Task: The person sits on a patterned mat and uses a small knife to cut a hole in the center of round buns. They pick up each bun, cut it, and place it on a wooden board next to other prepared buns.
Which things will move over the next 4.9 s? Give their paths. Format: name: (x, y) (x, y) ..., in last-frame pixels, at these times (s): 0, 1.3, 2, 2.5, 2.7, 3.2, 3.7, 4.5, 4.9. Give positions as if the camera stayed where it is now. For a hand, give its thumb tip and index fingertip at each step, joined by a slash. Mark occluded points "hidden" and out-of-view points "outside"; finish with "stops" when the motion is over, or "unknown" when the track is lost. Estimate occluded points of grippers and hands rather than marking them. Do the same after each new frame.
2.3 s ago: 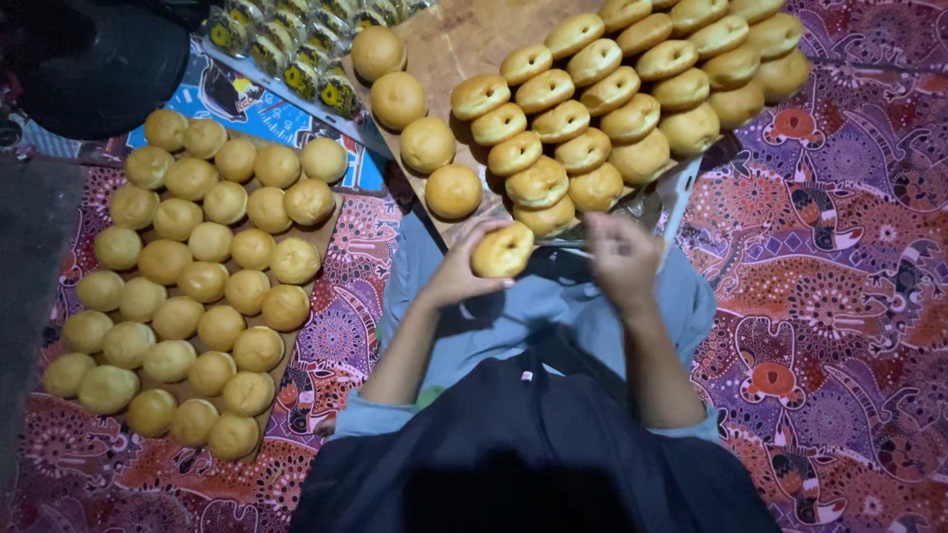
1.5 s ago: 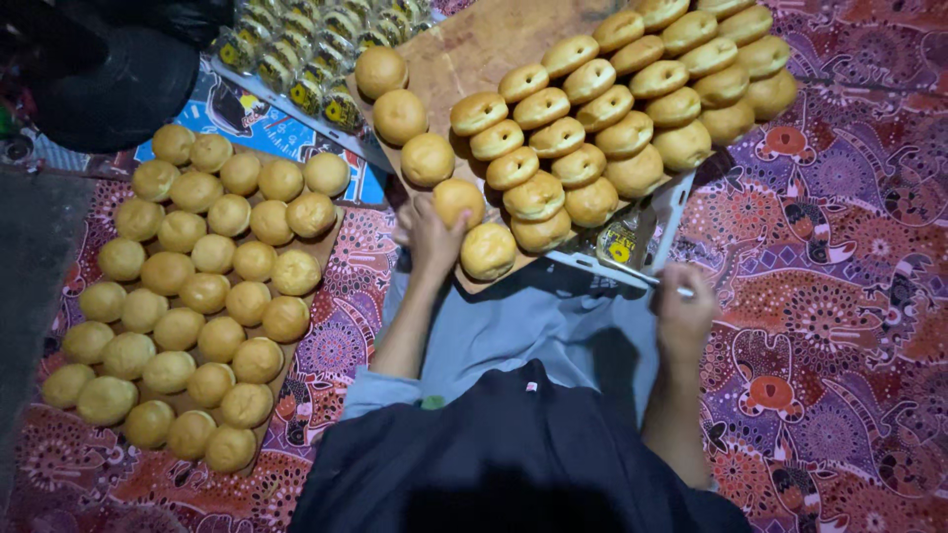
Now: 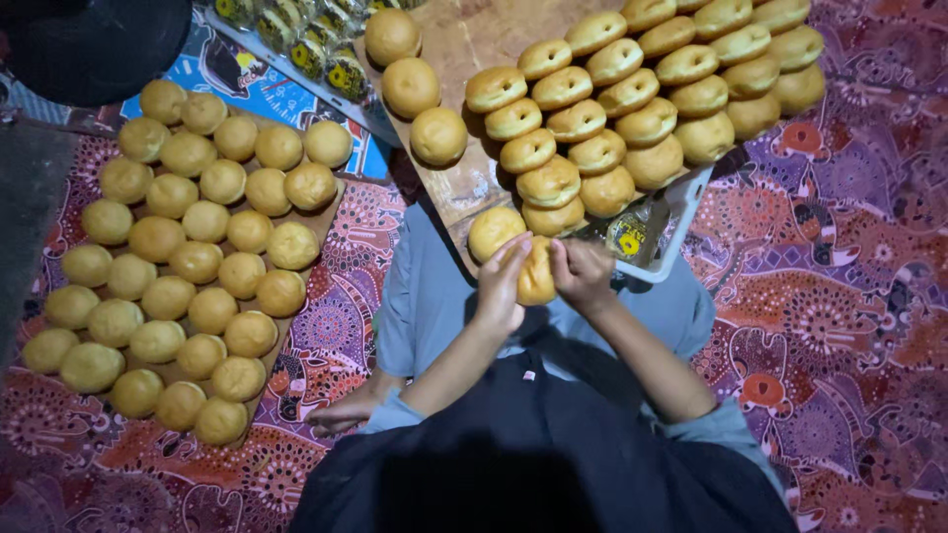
small metal knife: hidden (672, 285) (555, 275) (589, 250) (590, 247) (592, 239) (593, 230) (707, 276) (564, 243)
round golden bun: (535, 271) (494, 209) stops
round golden bun: (437, 136) (445, 129) (524, 260) (554, 256) (543, 272) (535, 259) (488, 212) (475, 172) (475, 172)
round golden bun: (410, 87) (410, 87) (410, 87) (410, 87) (410, 87) (410, 87) (410, 87) (420, 87) (496, 201)
left hand: (527, 247)/(532, 236) (453, 146)/(424, 132) (515, 239)/(523, 218) (546, 240)/(548, 216) (552, 242)/(560, 225) (529, 226)/(539, 213) (497, 236)/(495, 179) (430, 87)/(395, 74) (482, 202)/(479, 168)
right hand: (554, 242)/(556, 251) (714, 268)/(697, 284) (563, 263)/(572, 273) (598, 237)/(596, 244) (574, 245)/(576, 260) (555, 230)/(564, 243) (627, 203)/(624, 214) (745, 258)/(724, 279) (576, 249)/(580, 242)

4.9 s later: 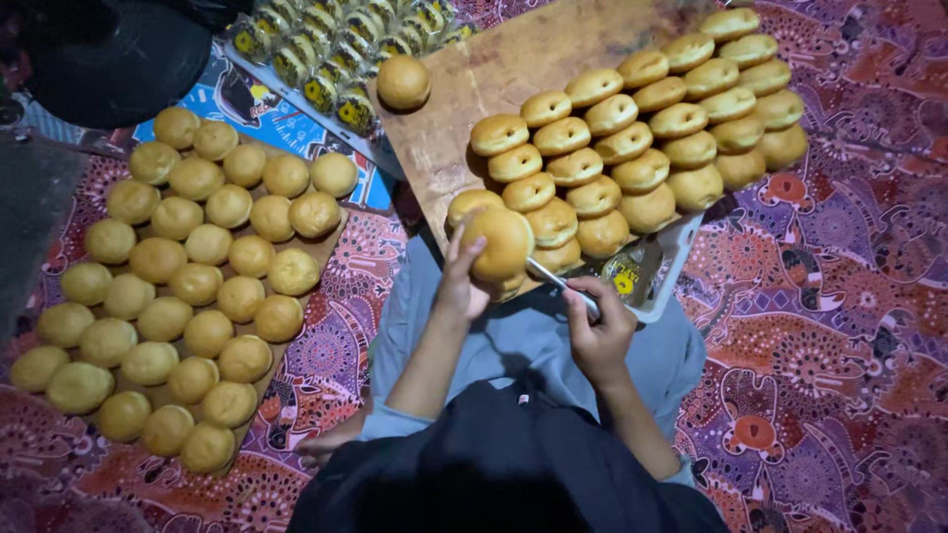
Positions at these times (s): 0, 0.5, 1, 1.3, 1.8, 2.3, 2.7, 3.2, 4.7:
small metal knife: (560, 284) (564, 297) hidden hidden hidden (590, 252) (704, 291) (661, 309) hidden
round golden bun: (496, 243) (533, 294) (539, 302) (531, 298) (529, 296) (473, 214) (476, 183) stops
round golden bun: (403, 83) (403, 83) (403, 83) (403, 83) (403, 83) (403, 83) (403, 83) (460, 105) (529, 295)
left hand: (482, 242)/(480, 210) (532, 279)/(537, 255) (553, 284)/(560, 263) (543, 274)/(548, 254) (522, 268)/(524, 250) (483, 236)/(474, 193) (452, 191)/(462, 165) (462, 115)/(410, 86) (535, 260)/(533, 244)
right hand: (571, 291)/(576, 284) (568, 295)/(568, 303) (567, 281)/(566, 294) (562, 269)/(565, 281) (545, 264)/(552, 276) (630, 231)/(620, 248) (747, 277)/(723, 286) (693, 293)/(681, 299) (577, 263)/(578, 280)

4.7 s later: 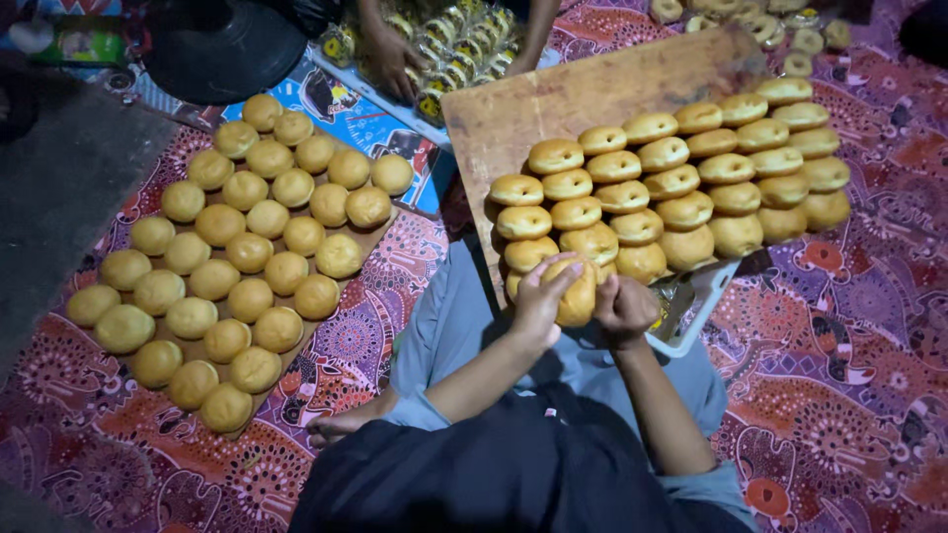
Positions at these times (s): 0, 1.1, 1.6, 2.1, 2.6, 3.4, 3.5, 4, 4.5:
small metal knife: hidden (690, 366) (586, 373) (620, 386) (590, 363) (550, 315) (552, 314) (562, 323) (546, 296)
round golden bun: (567, 290) (511, 169) (529, 210) stops
round golden bun: (391, 175) (391, 175) (391, 175) (391, 175) (391, 175) (409, 172) (409, 172) (411, 217) (451, 238)
large rectangular wooden board: (634, 163) (634, 163) (650, 182) (640, 197) (660, 198) stops
left hand: (573, 267)/(573, 254) (495, 166)/(506, 147) (497, 231)/(502, 223) (523, 286)/(521, 285) (431, 206)/(432, 214) (422, 158)/(401, 151) (421, 162)/(400, 151) (427, 209)/(407, 191) (438, 236)/(433, 219)
right hand: (613, 277)/(611, 293) (709, 357)/(695, 363) (597, 359)/(595, 365) (639, 373)/(630, 378) (609, 345)/(601, 354) (564, 295)/(561, 304) (568, 294)/(565, 304) (577, 301)/(572, 313) (562, 293)/(559, 295)

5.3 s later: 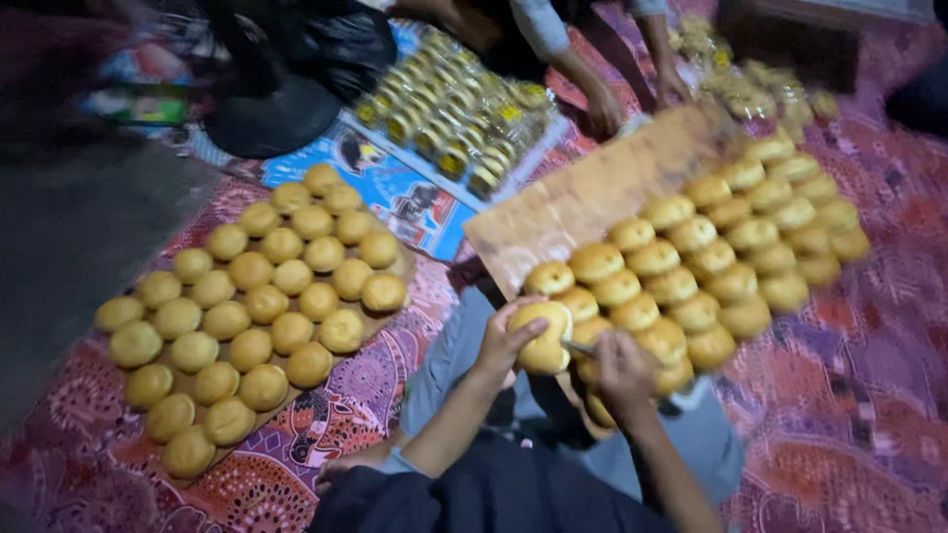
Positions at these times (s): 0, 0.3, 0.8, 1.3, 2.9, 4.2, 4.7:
small metal knife: (581, 349) (574, 348) (599, 360) hidden hidden (732, 393) (559, 347)
round golden bun: (541, 336) (548, 340) (542, 333) (551, 343) (573, 334) (525, 251) (525, 251)
round golden bun: (384, 293) (384, 293) (384, 293) (384, 293) (384, 293) (374, 274) (480, 303)
left hand: (544, 321)/(542, 300) (551, 319)/(556, 303) (537, 313)/(543, 296) (554, 331)/(558, 312) (580, 368)/(561, 301) (398, 258)/(373, 245) (458, 283)/(457, 268)
right hand: (593, 336)/(592, 337) (580, 330)/(581, 340) (626, 348)/(626, 358) (584, 338)/(587, 352) (600, 308)/(599, 317) (757, 406)/(746, 419) (583, 344)/(587, 348)

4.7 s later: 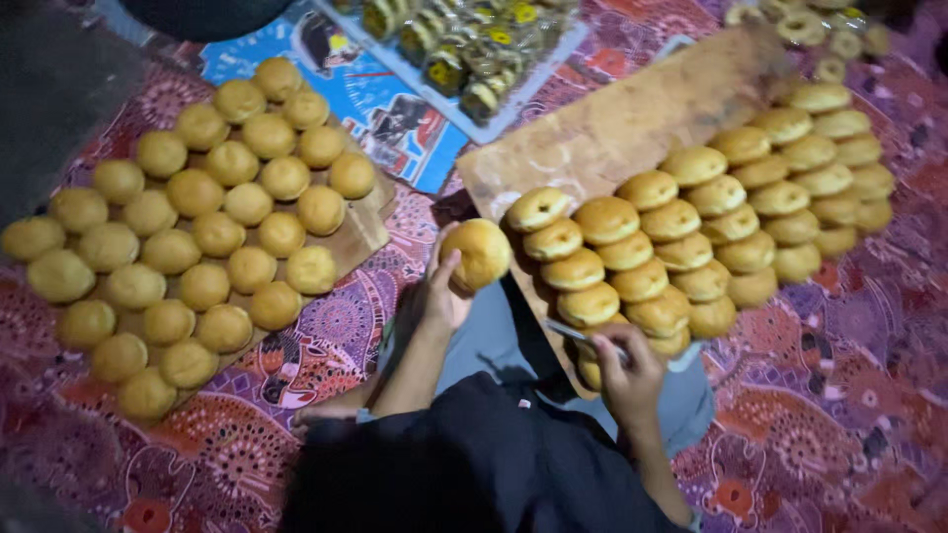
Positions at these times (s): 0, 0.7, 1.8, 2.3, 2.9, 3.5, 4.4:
small metal knife: (578, 335) hidden hidden hidden (619, 382) (633, 298) (734, 342)
round golden bun: (476, 255) (558, 330) (549, 301) (519, 279) (548, 314) (531, 251) (515, 177)
left hand: (456, 250)/(453, 226) (573, 336)/(577, 295) (556, 288)/(557, 276) (517, 267)/(536, 252) (565, 305)/(582, 288) (545, 295)/(547, 229) (364, 170)/(321, 157)
right hand: (606, 334)/(610, 338) (602, 338)/(609, 350) (590, 295)/(580, 302) (709, 370)/(717, 371) (619, 397)/(635, 393) (666, 304)/(665, 305) (752, 356)/(746, 358)

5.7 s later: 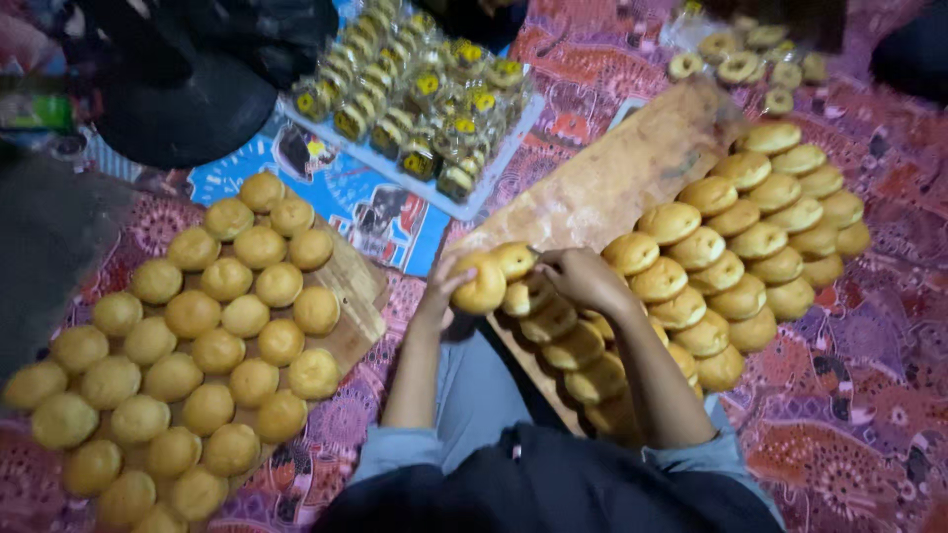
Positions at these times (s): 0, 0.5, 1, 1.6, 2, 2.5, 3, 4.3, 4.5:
small metal knife: (539, 264) (516, 231) (787, 268) (644, 388) (616, 398) (636, 402) hidden hidden hidden
round golden bun: (512, 261) (512, 276) (510, 295) stops
round golden bun: (478, 283) (483, 298) (471, 284) (568, 349) (591, 373) (610, 404) (613, 398) (574, 395) (580, 381)
left hand: (471, 273)/(469, 252) (482, 290)/(477, 270) (461, 270)/(456, 254) (540, 321)/(537, 292) (585, 347)/(574, 313) (610, 368)/(602, 338) (597, 361)/(595, 337) (571, 352)/(574, 335) (563, 343)/(567, 327)
right hand: (542, 266)/(541, 263) (513, 270)/(515, 252) (745, 260)/(736, 245) (661, 394)/(659, 391) (633, 385)/(636, 399) (646, 381)/(648, 400) (650, 373)/(643, 378) (591, 368)/(593, 377) (608, 363)/(606, 371)

